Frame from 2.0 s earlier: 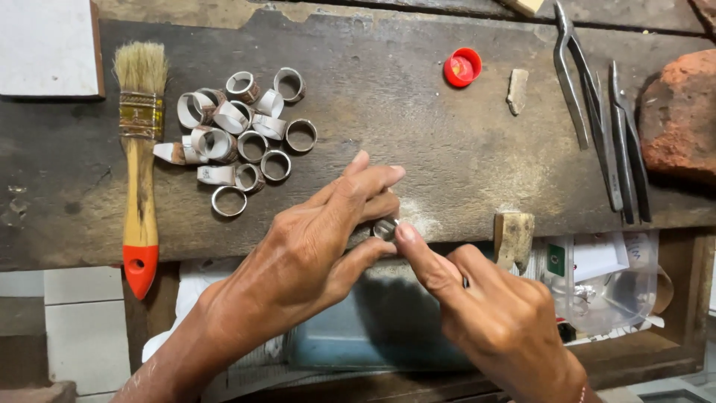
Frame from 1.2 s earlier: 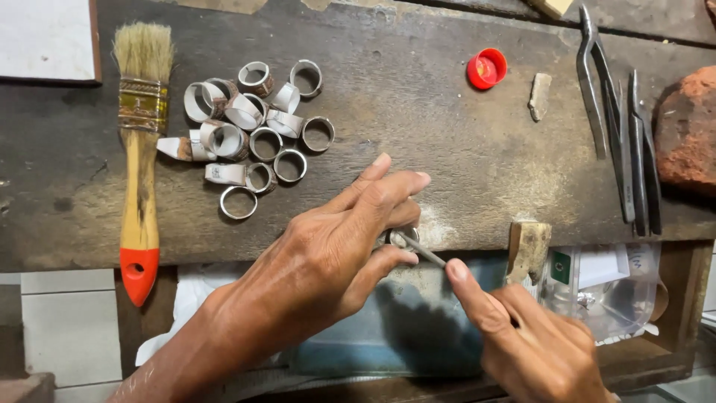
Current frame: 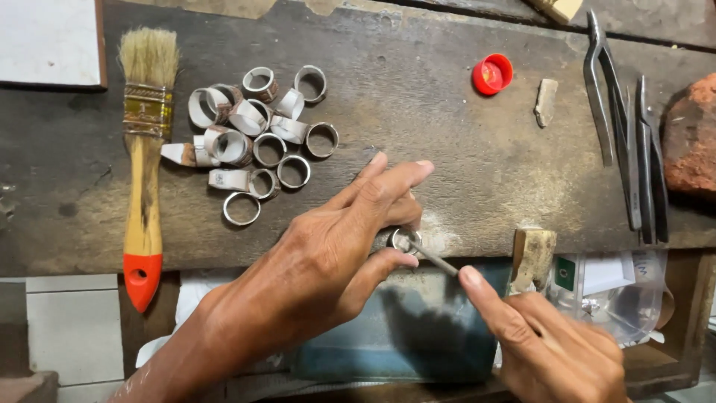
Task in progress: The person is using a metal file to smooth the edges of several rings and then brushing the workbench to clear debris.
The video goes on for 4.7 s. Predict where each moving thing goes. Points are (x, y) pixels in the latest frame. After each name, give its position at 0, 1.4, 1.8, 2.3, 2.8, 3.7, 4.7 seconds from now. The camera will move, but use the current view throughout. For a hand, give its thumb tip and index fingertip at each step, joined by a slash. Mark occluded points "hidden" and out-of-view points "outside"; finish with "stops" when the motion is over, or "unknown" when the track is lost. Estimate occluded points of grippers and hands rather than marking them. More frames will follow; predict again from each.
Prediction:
silver ring: (404, 241) (407, 245) (407, 243) (422, 250) hidden hidden hidden
thin metal file with red handle: (463, 276) (460, 282) (445, 273) (551, 225) (583, 189) stops
wooden paintbrush with red tip: (145, 170) (145, 170) (145, 170) (145, 170) (145, 170) (145, 170) (30, 261)
left hand: (410, 251)/(424, 165) (410, 255)/(428, 176) (412, 256)/(427, 181) (427, 264)/(446, 184) (512, 390)/(527, 392) (453, 339)/(450, 324) (412, 290)/(423, 287)
right hand: (535, 298)/(469, 271) (514, 313)/(471, 283) (503, 310)/(458, 278) (577, 253)/(590, 225) (614, 206)/(617, 182) (429, 271)/(342, 266) outside

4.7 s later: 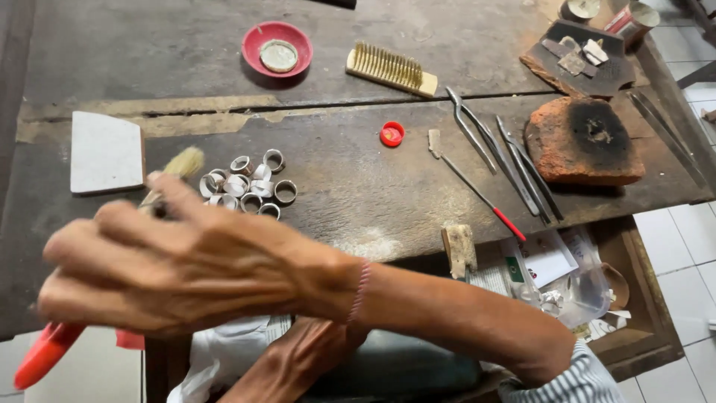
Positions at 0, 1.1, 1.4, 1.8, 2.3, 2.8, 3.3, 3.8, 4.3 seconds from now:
wooden paintbrush with red tip: (106, 263) (392, 243) (374, 254) (445, 256) (465, 277) (437, 271) (471, 285) (502, 311) (457, 276)
left hand: (378, 307)/(391, 306) (376, 324)/(377, 326) (373, 326)/(381, 327) (363, 339)/(384, 318) (364, 333)/(375, 324) (365, 332)/(382, 320) (364, 343)/(380, 319) (358, 339)/(380, 315) (363, 328)/(381, 318)
right hand: (61, 270)/(91, 280) (376, 258)/(355, 240) (341, 273)/(328, 250) (416, 266)/(408, 245) (441, 280)/(428, 262) (413, 276)/(393, 273) (440, 287)/(431, 271) (475, 304)/(457, 283) (397, 268)/(403, 247)

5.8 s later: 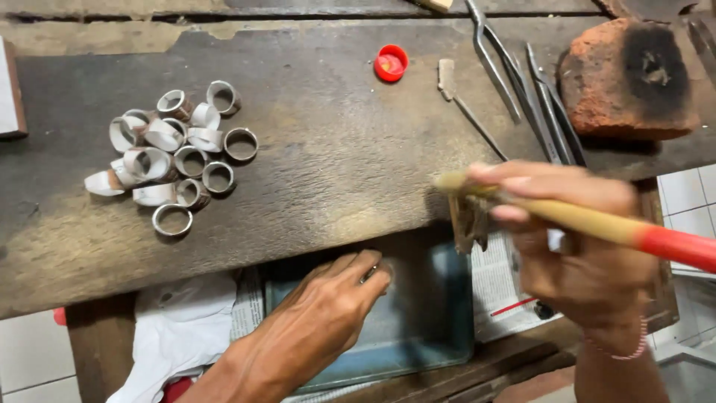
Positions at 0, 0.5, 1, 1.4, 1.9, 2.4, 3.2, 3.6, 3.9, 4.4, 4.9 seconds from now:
wooden paintbrush with red tip: (587, 222) (550, 333) (650, 281) (639, 260) (604, 92) (568, 85) (499, 203) (510, 244) (486, 221) (568, 91) (581, 92)
left hand: (357, 296)/(380, 283) (378, 291)/(385, 281) (388, 292)/(392, 276) (389, 291)/(392, 273) (392, 295)/(392, 283) (389, 296)/(382, 293) (382, 292)/(379, 291) (381, 289)/(378, 289) (363, 294)/(375, 289) (387, 293)/(379, 296) (389, 299)/(381, 295)
right hand: (499, 208)/(506, 189) (484, 307)/(484, 287) (586, 259)/(607, 244) (584, 240)/(601, 236) (547, 136)/(536, 125) (508, 132)/(511, 121) (443, 219)/(458, 191) (456, 254)/(453, 229) (429, 231)/(428, 197) (506, 142)/(508, 132) (530, 130)/(525, 118)

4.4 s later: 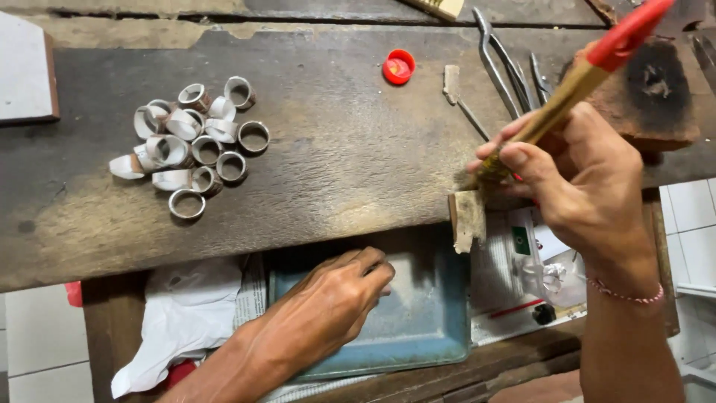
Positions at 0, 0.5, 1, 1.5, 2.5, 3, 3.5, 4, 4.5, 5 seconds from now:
wooden paintbrush with red tip: (565, 98) (579, 101) (565, 97) (554, 164) (372, 223) (459, 235) (380, 308) (452, 303) (523, 301) (486, 344)
left hand: (386, 288)/(378, 291) (387, 294)/(380, 290) (386, 292)/(378, 291) (382, 289)/(378, 287) (359, 310)/(371, 299) (356, 304)/(374, 297) (381, 301)/(397, 288) (380, 292)/(389, 277) (401, 315)/(408, 272) (378, 311)/(415, 261)
right hand: (505, 145)/(507, 136) (529, 135)/(524, 123) (521, 128)/(518, 119) (479, 192)/(487, 166) (317, 238)/(311, 202) (389, 234)/(377, 213) (359, 299)/(323, 263) (390, 307)/(383, 280) (450, 280)/(451, 263) (420, 323)/(418, 306)

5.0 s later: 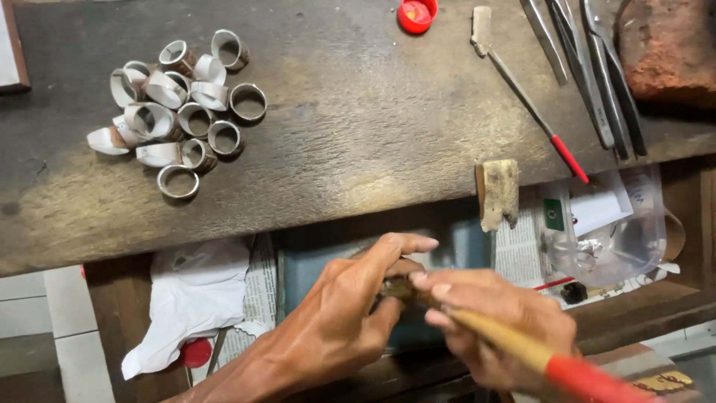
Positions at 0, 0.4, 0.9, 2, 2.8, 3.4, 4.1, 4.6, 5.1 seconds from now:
silver ring: (395, 288) (404, 267) (398, 269) (420, 266) (422, 256) (418, 255) (418, 260) (420, 276) (434, 266)
wooden paintbrush with red tip: (515, 345) (573, 301) (554, 343) (564, 282) (558, 276) (560, 277) (594, 330) (580, 290) (577, 285)
left hand: (391, 301)/(433, 247) (406, 288)/(426, 238) (382, 283)/(424, 229) (414, 268)/(444, 247) (421, 286)/(445, 237) (431, 283)/(439, 241) (427, 284)/(436, 248) (446, 304)/(415, 289) (443, 288)/(425, 279)
right hand: (438, 317)/(436, 299) (490, 278)/(506, 263) (490, 330)/(491, 302) (484, 269)/(496, 253) (482, 267)/(490, 250) (481, 269)/(490, 254) (525, 307)/(527, 284) (495, 273)/(504, 255) (497, 269)/(504, 258)

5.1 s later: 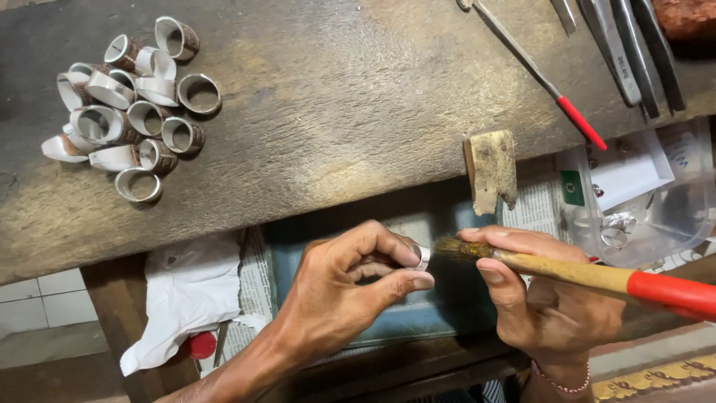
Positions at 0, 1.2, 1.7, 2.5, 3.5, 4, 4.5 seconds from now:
silver ring: (418, 257) (402, 245) (401, 243) (400, 242) (387, 257) (416, 252) (409, 285)
wooden paintbrush with red tip: (582, 274) (565, 273) (556, 273) (550, 269) (528, 269) (602, 301) (273, 55)
left hand: (429, 281)/(410, 272) (415, 270)/(413, 233) (413, 269)/(413, 230) (413, 264)/(414, 228) (423, 270)/(383, 267) (418, 268)/(420, 261) (425, 300)/(398, 302)
right hand: (489, 258)/(498, 245) (472, 256)/(484, 236) (470, 257)/(481, 238) (469, 260)/(480, 248) (461, 256)/(479, 234) (496, 301)/(487, 260) (269, 63)/(260, 25)

